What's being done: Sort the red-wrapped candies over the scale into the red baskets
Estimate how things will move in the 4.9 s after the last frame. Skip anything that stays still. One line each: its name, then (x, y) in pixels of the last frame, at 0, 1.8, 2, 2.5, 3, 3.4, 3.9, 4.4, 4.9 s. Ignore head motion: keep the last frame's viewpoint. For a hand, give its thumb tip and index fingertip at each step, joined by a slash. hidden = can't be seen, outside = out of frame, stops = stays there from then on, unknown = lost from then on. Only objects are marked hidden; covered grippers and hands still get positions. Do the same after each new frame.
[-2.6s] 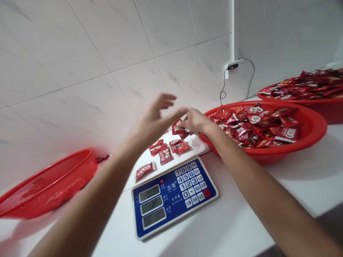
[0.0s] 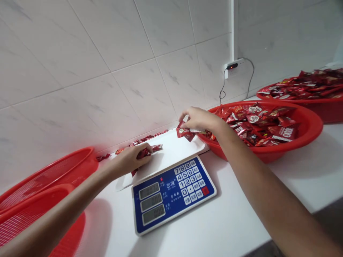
bunch of red-wrapped candies: (146, 153) (5, 251) stops
red candy with white logo: (185, 133) (167, 146) stops
red candy with gold edge: (200, 132) (178, 131) (181, 120) (153, 131) (146, 136) (144, 133) (147, 138) (151, 153) (151, 153)
left hand: (152, 157)/(152, 156) (99, 139)/(103, 135) (155, 137)/(155, 139) (159, 132)/(159, 140) (148, 136)/(146, 148) (150, 142)/(142, 127) (145, 140)/(148, 147) (142, 138)/(146, 138) (137, 135)/(142, 138)
right hand: (185, 130)/(179, 127) (164, 120)/(160, 111) (167, 106)/(163, 99) (145, 128)/(145, 131) (143, 133)/(153, 139) (140, 131)/(152, 137) (174, 106)/(175, 112) (214, 145)/(208, 140) (199, 119)/(210, 122)

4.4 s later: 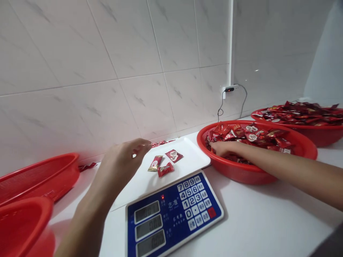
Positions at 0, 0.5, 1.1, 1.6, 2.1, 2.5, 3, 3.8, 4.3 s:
dark red candy with white label: hidden hidden (156, 145) (158, 145) (146, 162) hidden hidden hidden hidden
orange-red candy: hidden hidden (166, 136) (171, 137) (172, 136) (166, 144) (161, 143) (164, 156) (166, 163)
large red and white candy packet: hidden hidden (194, 164) (193, 166) (194, 164) (193, 171) (193, 168) (182, 152) (165, 142)
left hand: (149, 147)/(152, 148) (147, 144)/(149, 147) (153, 139)/(153, 150) (159, 141)/(159, 151) (138, 157)/(138, 160) (170, 151)/(165, 158) (162, 144)/(159, 156) (178, 150)/(174, 163) (160, 145)/(159, 152)
right hand: (217, 160)/(211, 155) (206, 133)/(217, 137) (156, 148)/(166, 153) (156, 154)/(164, 153) (163, 143)/(170, 148) (159, 155)/(153, 143) (154, 147)/(160, 153) (170, 119)/(171, 125) (159, 145)/(165, 143)

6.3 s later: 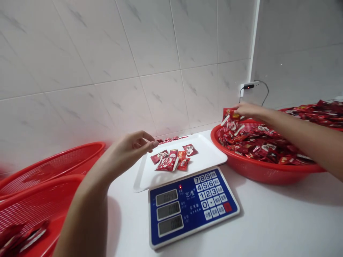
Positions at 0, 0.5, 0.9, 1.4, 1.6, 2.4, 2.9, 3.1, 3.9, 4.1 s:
large red and white candy packet: (168, 163) (168, 163) (168, 163) (168, 163) (168, 163) (167, 165) (166, 166) (166, 167) (160, 169) (159, 166)
red and yellow candy packet: (231, 116) (175, 146) (177, 147) (177, 147) (177, 147) (179, 143) (185, 150) (182, 150) stops
left hand: (160, 142)/(154, 147) (158, 142)/(153, 146) (159, 141)/(153, 145) (163, 144)/(155, 147) (161, 144)/(154, 147) (194, 167)/(186, 141) (190, 156)/(189, 151) (184, 149)/(181, 150) (161, 146)/(155, 147) (172, 168)/(155, 161)
right hand: (228, 111)/(225, 114) (183, 137)/(179, 131) (235, 82)/(225, 66) (234, 84)/(225, 65) (231, 84)/(223, 70) (233, 81)/(231, 67) (239, 75)/(234, 63) (236, 76)/(231, 67) (233, 81)/(230, 71) (233, 79)/(228, 71)

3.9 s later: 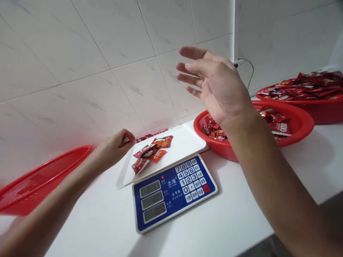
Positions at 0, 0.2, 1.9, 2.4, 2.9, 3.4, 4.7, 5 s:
small red and white candy: hidden hidden hidden hidden hidden hidden (137, 137) (144, 146)
left hand: (137, 142)/(133, 144) (153, 162)/(138, 157) unknown
right hand: (184, 64)/(180, 52) (183, 62)/(178, 52) (232, 122)/(222, 119) (234, 122)/(235, 125) unknown

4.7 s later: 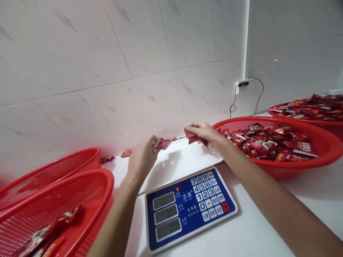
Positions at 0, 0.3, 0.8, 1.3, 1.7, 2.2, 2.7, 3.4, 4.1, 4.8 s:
small red and white candy: (163, 143) (167, 152) stops
dark red candy with white label: (191, 133) (190, 129) (177, 142) (176, 143) (175, 137) (175, 138) (174, 140) (179, 158) stops
red candy with gold print: hidden (199, 136) (190, 152) (193, 155) (191, 149) (190, 149) (191, 146) (183, 143) (174, 142) (177, 146)
red packet with gold emblem: hidden hidden hidden hidden hidden hidden (210, 151) (205, 150) (210, 156) (195, 184)
left hand: (162, 148)/(162, 147) (155, 153)/(162, 157) (183, 143)/(177, 146) (172, 145)/(168, 148) (166, 138)/(167, 142) (177, 140)/(172, 149) (172, 142)/(174, 147) (180, 139)/(182, 150) (175, 138)/(172, 144) (171, 150)/(170, 148)
right hand: (183, 127)/(186, 130) (185, 124)/(188, 127) (168, 138)/(177, 142) (179, 149)/(180, 153) (178, 131)/(178, 148) (176, 144)/(177, 148) (177, 139)/(180, 144) (176, 140)/(174, 128) (173, 150)/(176, 153) (126, 212)/(126, 190)

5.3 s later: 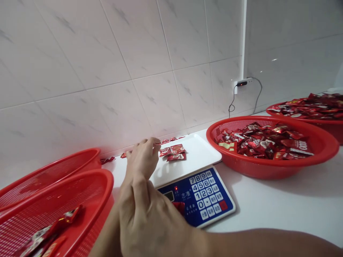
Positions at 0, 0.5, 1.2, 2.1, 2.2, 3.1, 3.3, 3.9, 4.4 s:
red packet with gold emblem: (179, 207) (195, 152) (178, 139) (163, 163) (164, 166) stops
small red and gold candy: hidden hidden hidden hidden hidden (159, 138) (158, 137) (149, 141) (164, 150)
bunch of shiny red candy packets: hidden hidden hidden hidden hidden (187, 131) (189, 127) (179, 141) (211, 139)
small red candy: hidden hidden hidden hidden hidden (189, 148) (197, 162) stops
left hand: (157, 146)/(160, 145) (176, 131)/(185, 146) (180, 151)/(174, 140) (159, 157)/(158, 158) (158, 152)/(157, 151) (166, 142)/(158, 145) (165, 141)/(157, 145) (170, 137)/(163, 138) (174, 155)/(167, 160)
right hand: (119, 221)/(119, 194) (170, 149)/(151, 144) (176, 135)/(178, 142) unknown

